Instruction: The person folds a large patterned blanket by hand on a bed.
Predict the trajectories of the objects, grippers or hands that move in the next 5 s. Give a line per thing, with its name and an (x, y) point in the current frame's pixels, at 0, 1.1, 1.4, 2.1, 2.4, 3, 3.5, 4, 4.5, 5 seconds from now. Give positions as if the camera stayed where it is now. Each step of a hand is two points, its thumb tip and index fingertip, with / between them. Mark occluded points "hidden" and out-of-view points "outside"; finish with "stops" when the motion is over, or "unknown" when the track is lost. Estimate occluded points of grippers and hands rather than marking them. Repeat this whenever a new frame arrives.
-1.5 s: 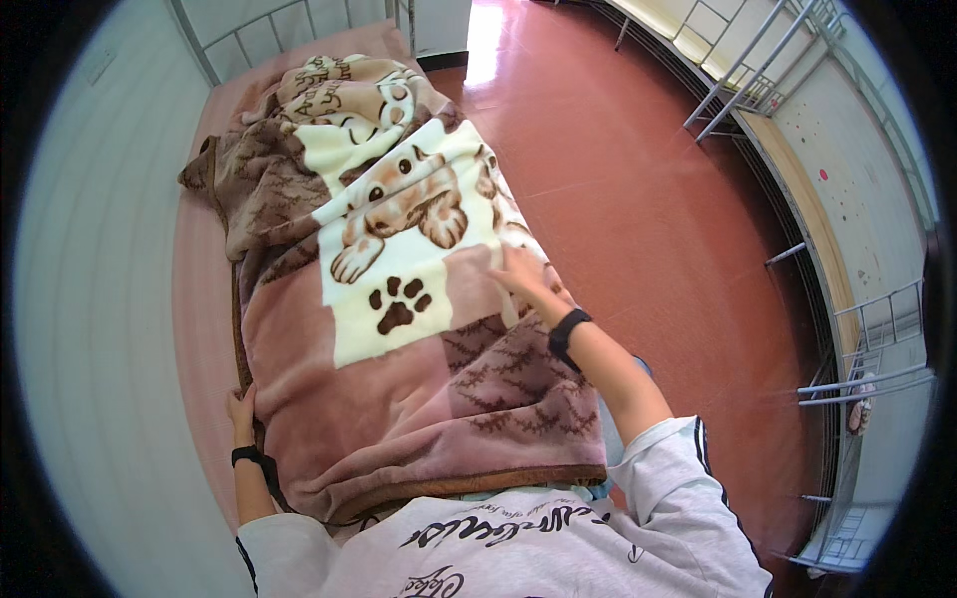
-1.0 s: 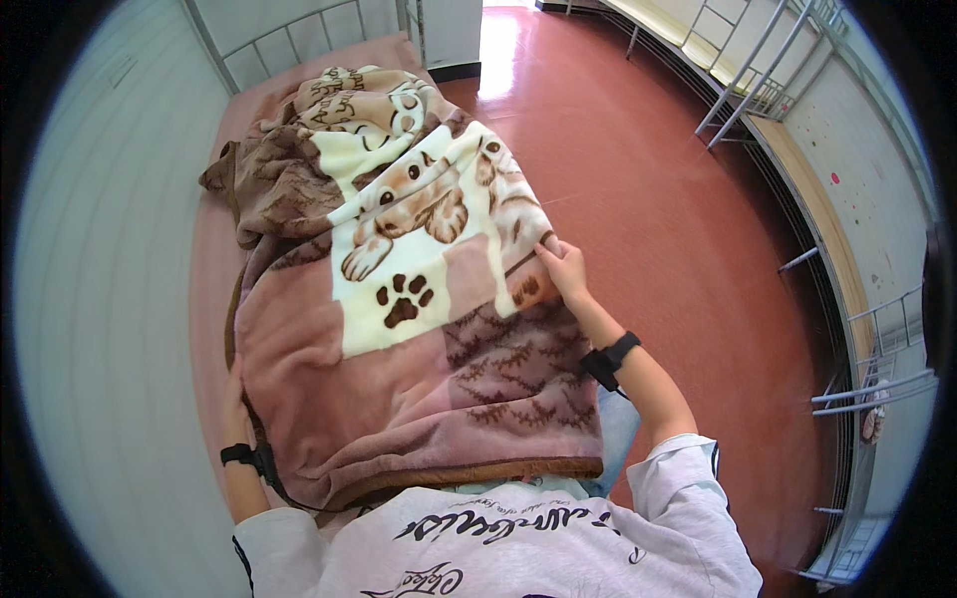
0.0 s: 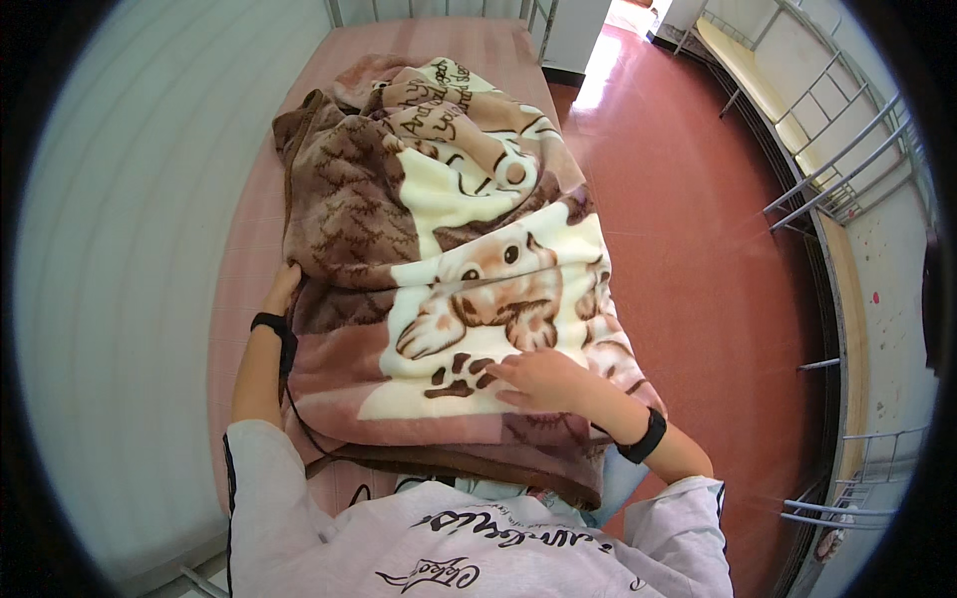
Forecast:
brown and pink dog-print blanket: (449, 284) (471, 278) (477, 284) (494, 281) (484, 279) (443, 248) (430, 233) (477, 188) (475, 226) (486, 243)
left hand: (301, 259)/(308, 263) (305, 291)/(305, 296) (320, 285)/(307, 287) (239, 348)/(245, 350) (291, 299)/(296, 310) (315, 260)/(320, 259) (326, 285)/(329, 285) (328, 252)/(321, 256) (319, 270)/(315, 275) (323, 275)/(319, 279)
right hand: (507, 398)/(499, 372) (557, 379)/(562, 372) (608, 311)/(617, 314) (688, 391)/(672, 373) (678, 327)/(683, 322) (466, 128)/(459, 122) (410, 128)/(415, 125) (646, 52)/(664, 56) (599, 194)/(625, 180) (661, 193)/(665, 194)

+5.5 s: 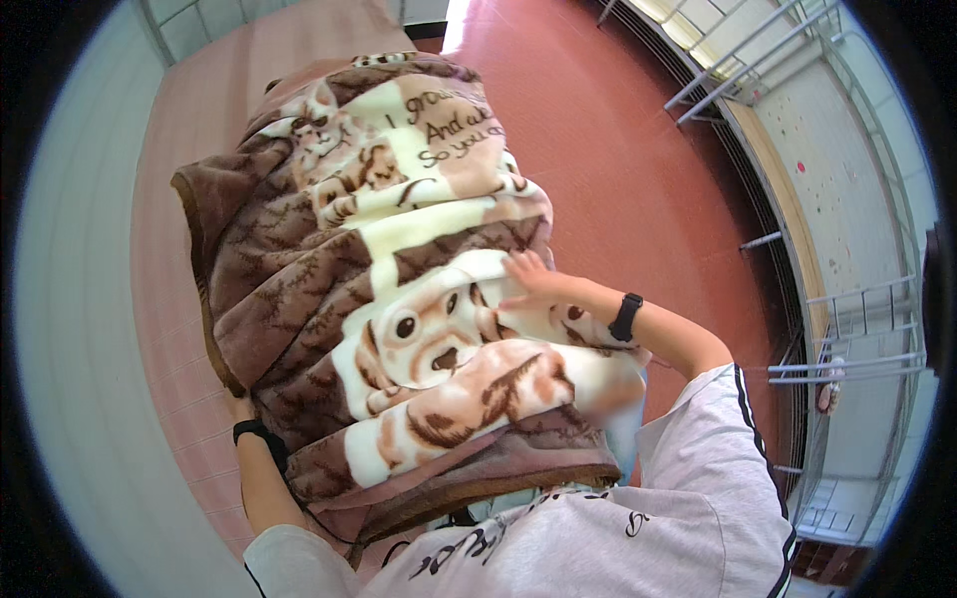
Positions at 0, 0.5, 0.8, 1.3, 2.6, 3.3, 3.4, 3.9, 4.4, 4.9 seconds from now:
brown and pink dog-print blanket: (392, 292) (414, 299) (438, 337) (410, 313) (395, 266) (421, 266) (427, 268) (411, 210) (395, 203) (397, 193)
left hand: (242, 376)/(237, 372) (255, 391)/(255, 396) (225, 451)/(227, 453) (253, 476)/(253, 473) (252, 292)/(234, 297) (182, 333)/(193, 339) (180, 341)/(191, 347) (175, 297)/(162, 281) (291, 225)/(289, 221) (289, 198)/(284, 194)
right hand: (505, 309)/(509, 260) (566, 307)/(565, 307) (598, 314)/(580, 313) (633, 386)/(617, 374) (535, 222)/(538, 223) (575, 205)/(572, 207) (581, 210)/(579, 210) (571, 158)/(584, 153) (468, 157)/(465, 157) (461, 128)/(463, 126)

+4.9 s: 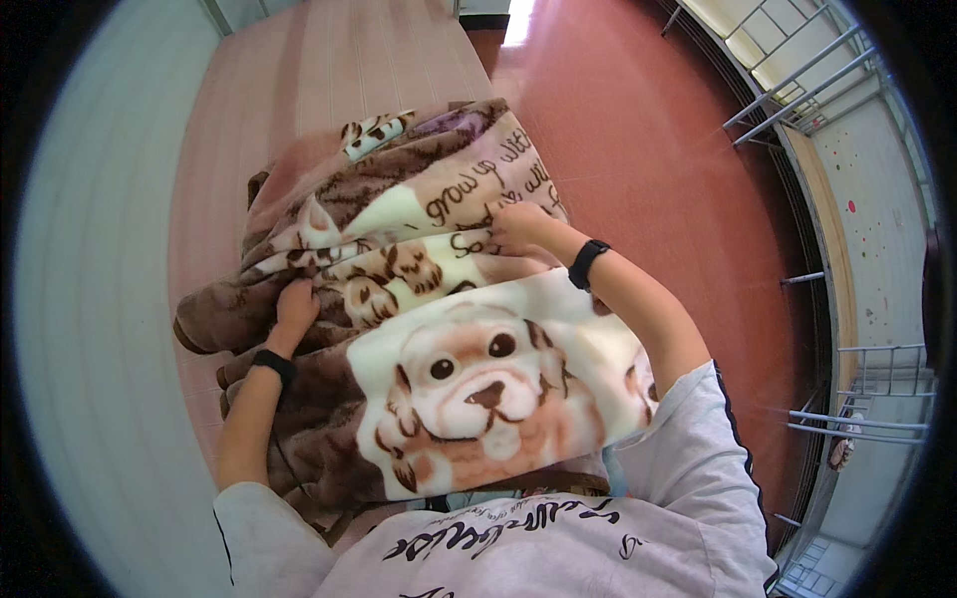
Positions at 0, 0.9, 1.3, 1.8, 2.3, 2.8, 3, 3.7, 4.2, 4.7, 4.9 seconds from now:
brown and pink dog-print blanket: (426, 302) (397, 302) (395, 301) (401, 304) (408, 297) (411, 296) (432, 268) (425, 298) (392, 281) (391, 284) (401, 263)
left hand: (314, 295)/(309, 288) (327, 298)/(323, 289) (332, 292)/(327, 291) (333, 290)/(329, 292) (335, 291)/(332, 294) (337, 294)/(334, 298) (341, 294)/(343, 290) (351, 288)/(359, 276) (347, 302)/(355, 289) (341, 310)/(350, 298) (348, 301)/(356, 291)
right hand: (498, 226)/(501, 221) (396, 238)/(412, 239) (392, 255)/(378, 239) (389, 241)/(389, 228) (461, 176)/(462, 167) (493, 150)/(493, 145) (548, 20)/(549, 16) (447, 181)/(449, 172) (414, 106)/(407, 132) (445, 104)/(450, 114) (404, 23)/(403, 26)

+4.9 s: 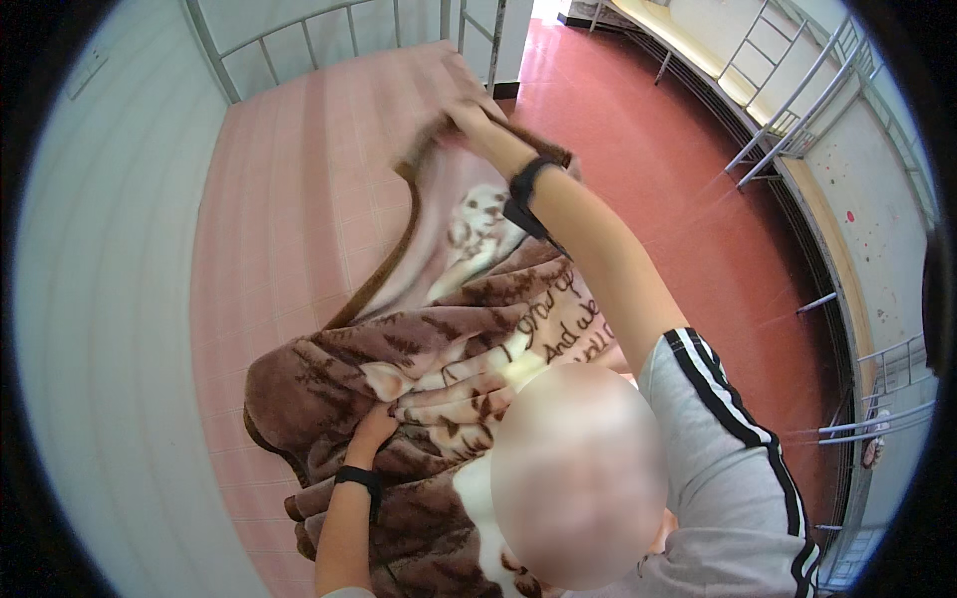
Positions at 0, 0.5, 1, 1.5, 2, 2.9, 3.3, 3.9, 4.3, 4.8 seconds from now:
brown and pink dog-print blanket: (456, 381) (448, 369) (479, 381) (494, 396) (469, 387) (461, 371) (480, 388) (508, 408) (509, 436) (531, 450)
left hand: (391, 420)/(397, 407) (387, 420)/(390, 414) (384, 417)/(381, 409) (379, 415)/(374, 405) (374, 414)/(369, 418) (384, 409)/(380, 408) (379, 410)/(374, 409) (390, 423)/(372, 400) (341, 536)/(311, 521) (343, 543)/(329, 523)
right hand: (433, 105)/(428, 107) (478, 274)/(483, 266) (569, 294)/(565, 285) (577, 303)/(570, 300) (411, 411)/(413, 399) (469, 100)/(482, 83) (599, 286)/(594, 246) (672, 426)/(669, 415) (653, 399)/(649, 385) (666, 403)/(663, 402)

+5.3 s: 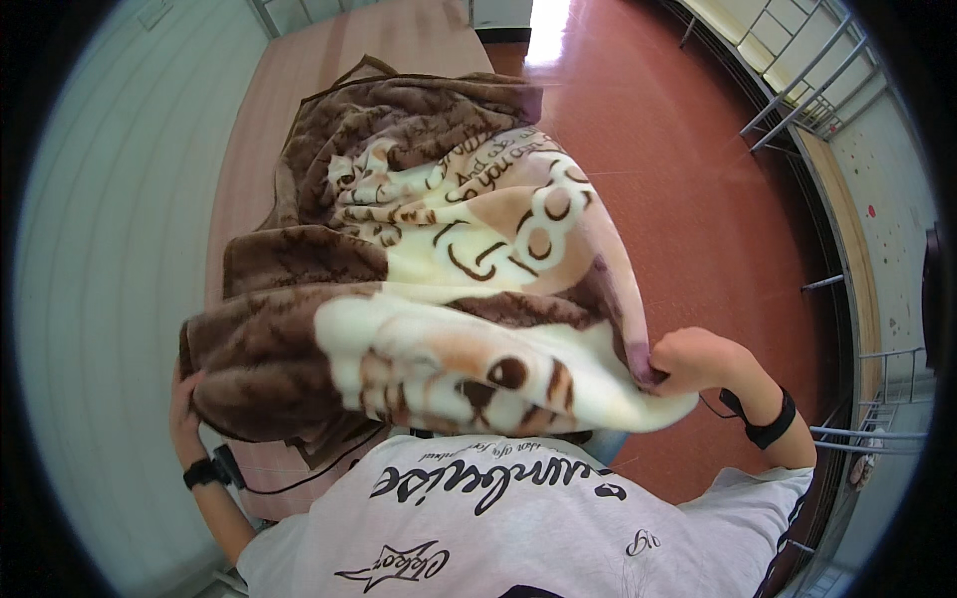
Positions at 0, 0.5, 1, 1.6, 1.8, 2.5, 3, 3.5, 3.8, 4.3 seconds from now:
brown and pink dog-print blanket: (422, 269) (422, 272) (421, 248) (410, 237) (412, 232) (417, 224) (416, 240) (415, 241) (421, 239) (431, 235)
left hand: (202, 370)/(197, 342) (227, 381)/(230, 374) (280, 242)/(274, 237) (272, 247)/(269, 252) (276, 209)/(272, 193) (305, 163)/(298, 153) (261, 244)/(261, 249) (263, 225)/(253, 224) (281, 276)/(280, 285) (216, 264)/(229, 267)
right hand: (646, 389)/(669, 376) (609, 289)/(631, 291) (520, 185)/(518, 168) (470, 148)/(466, 138) (467, 145)/(482, 152) (483, 128)/(487, 131) (544, 203)/(547, 214) (556, 211)/(563, 213) (551, 212)/(552, 231) (583, 237)/(589, 243)

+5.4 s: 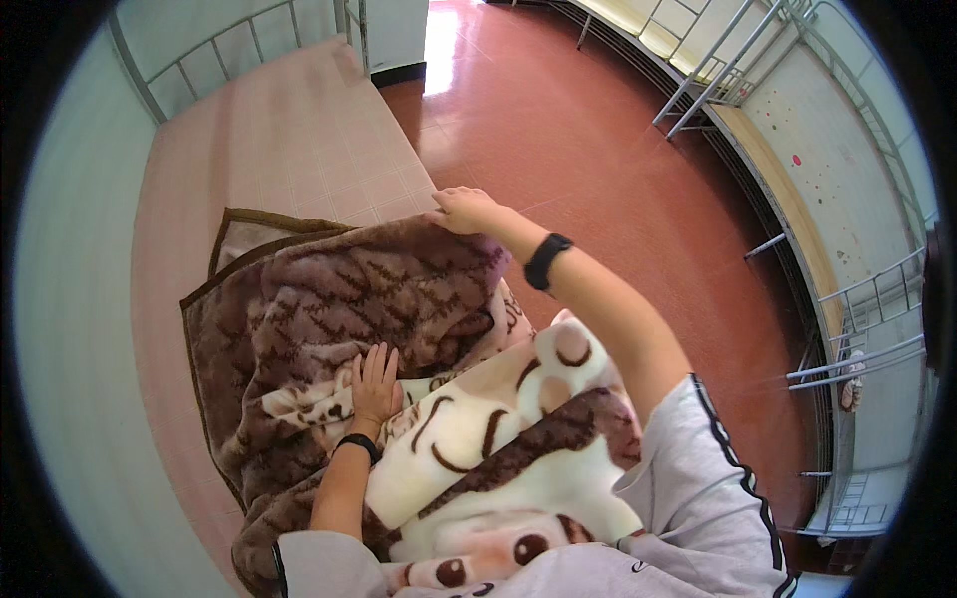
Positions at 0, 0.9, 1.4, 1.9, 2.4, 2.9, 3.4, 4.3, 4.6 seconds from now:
brown and pink dog-print blanket: (404, 396) (389, 401) (363, 387) (354, 393) (347, 379) (367, 381) (367, 362) (367, 386) (372, 385)
left hand: (392, 381)/(390, 353) (394, 385)/(392, 360) (398, 392)/(396, 368) (399, 390)/(396, 365) (401, 390)/(398, 367) (394, 387)/(394, 366) (393, 390)/(394, 368) (252, 339)/(238, 341) (216, 343)/(211, 342)
right hand: (425, 223)/(433, 209) (427, 180)/(431, 173) (417, 113)/(428, 100) (302, 231)/(296, 225) (266, 165)/(272, 158) (427, 195)/(424, 180) (395, 129)/(400, 101) (428, 351)/(413, 310) (418, 344)/(401, 312)

